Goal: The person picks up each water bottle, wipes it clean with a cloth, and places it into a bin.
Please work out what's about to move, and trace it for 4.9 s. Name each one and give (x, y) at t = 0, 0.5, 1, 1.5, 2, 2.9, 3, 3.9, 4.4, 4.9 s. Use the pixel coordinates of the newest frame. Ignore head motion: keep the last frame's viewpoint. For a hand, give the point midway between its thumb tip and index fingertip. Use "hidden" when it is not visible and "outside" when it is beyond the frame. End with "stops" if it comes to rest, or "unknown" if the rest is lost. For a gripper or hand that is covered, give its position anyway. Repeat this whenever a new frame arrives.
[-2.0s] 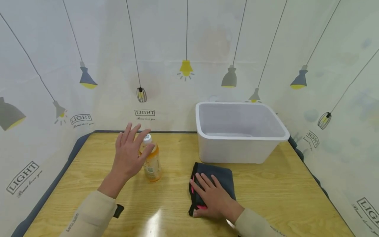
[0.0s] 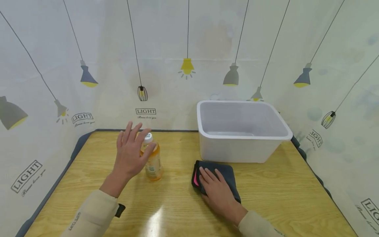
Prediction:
orange drink bottle with white cap: (152, 158) (152, 158) (152, 158) (152, 158) (154, 158) (171, 161) (171, 161) (168, 160) (162, 159) (162, 159)
dark gray and pink cloth: (216, 182) (214, 181) (214, 182) (213, 180) (206, 171) (183, 150) (182, 150) (178, 152) (180, 164) (175, 160)
right hand: (200, 182) (194, 187) (200, 191) (199, 186) (199, 171) (183, 146) (182, 147) (179, 151) (175, 167) (174, 158)

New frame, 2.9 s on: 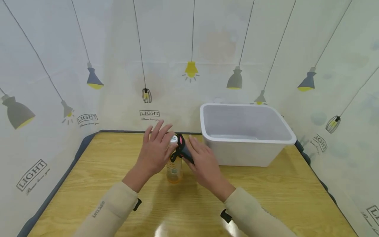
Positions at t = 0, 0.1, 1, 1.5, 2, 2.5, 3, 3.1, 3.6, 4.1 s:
orange drink bottle with white cap: (174, 163) (174, 163) (171, 162) (166, 160) stops
dark gray and pink cloth: (186, 151) (185, 152) (181, 154) (182, 166) (178, 162) (175, 148) (178, 153) (178, 160) (186, 167) (184, 165)
left hand: (176, 138) (176, 138) (173, 137) (167, 137) stops
right hand: (186, 148) (185, 149) (182, 153) (178, 169) (177, 160) (176, 148) (179, 154) (179, 158) (180, 171) (179, 164)

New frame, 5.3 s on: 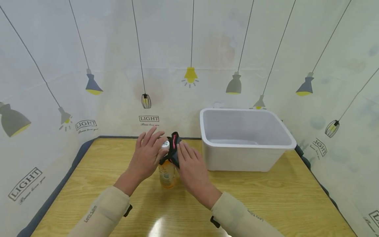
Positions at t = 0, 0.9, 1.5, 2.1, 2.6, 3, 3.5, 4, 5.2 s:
dark gray and pink cloth: (175, 153) (185, 171) (185, 171) (180, 167) (178, 161) (172, 153) (170, 152) (173, 158) (176, 166)
right hand: (178, 154) (180, 175) (181, 174) (182, 161) (180, 155) (173, 151) (172, 151) (174, 155) (175, 160)

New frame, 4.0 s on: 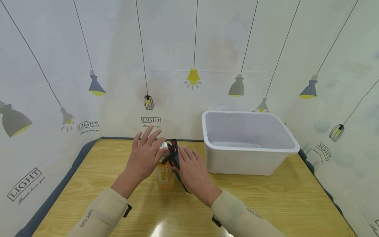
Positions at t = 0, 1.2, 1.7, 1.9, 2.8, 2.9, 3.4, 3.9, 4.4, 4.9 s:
dark gray and pink cloth: (175, 160) (178, 168) (174, 156) (173, 156) (178, 171) (181, 172) (182, 172) (177, 162) (173, 155) (177, 162)
right hand: (176, 156) (177, 162) (174, 151) (173, 151) (177, 169) (177, 173) (178, 172) (176, 154) (175, 152) (178, 160)

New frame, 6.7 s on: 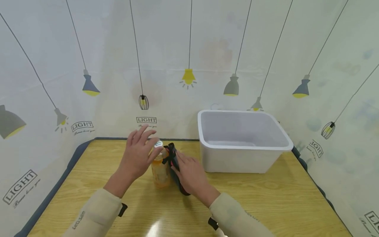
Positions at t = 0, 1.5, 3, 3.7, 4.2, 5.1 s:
dark gray and pink cloth: (175, 166) (174, 169) (170, 155) (170, 156) (177, 170) (175, 167)
right hand: (174, 157) (174, 164) (170, 150) (171, 153) (174, 171) (173, 163)

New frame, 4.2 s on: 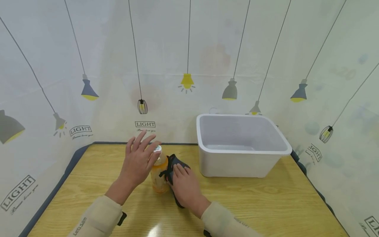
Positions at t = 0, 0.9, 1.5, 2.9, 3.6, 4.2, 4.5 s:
dark gray and pink cloth: (176, 174) (173, 171) (168, 159) (176, 173) (179, 174) (176, 173) (175, 168)
right hand: (173, 175) (172, 167) (168, 153) (173, 176) (175, 174) (176, 166) (174, 158)

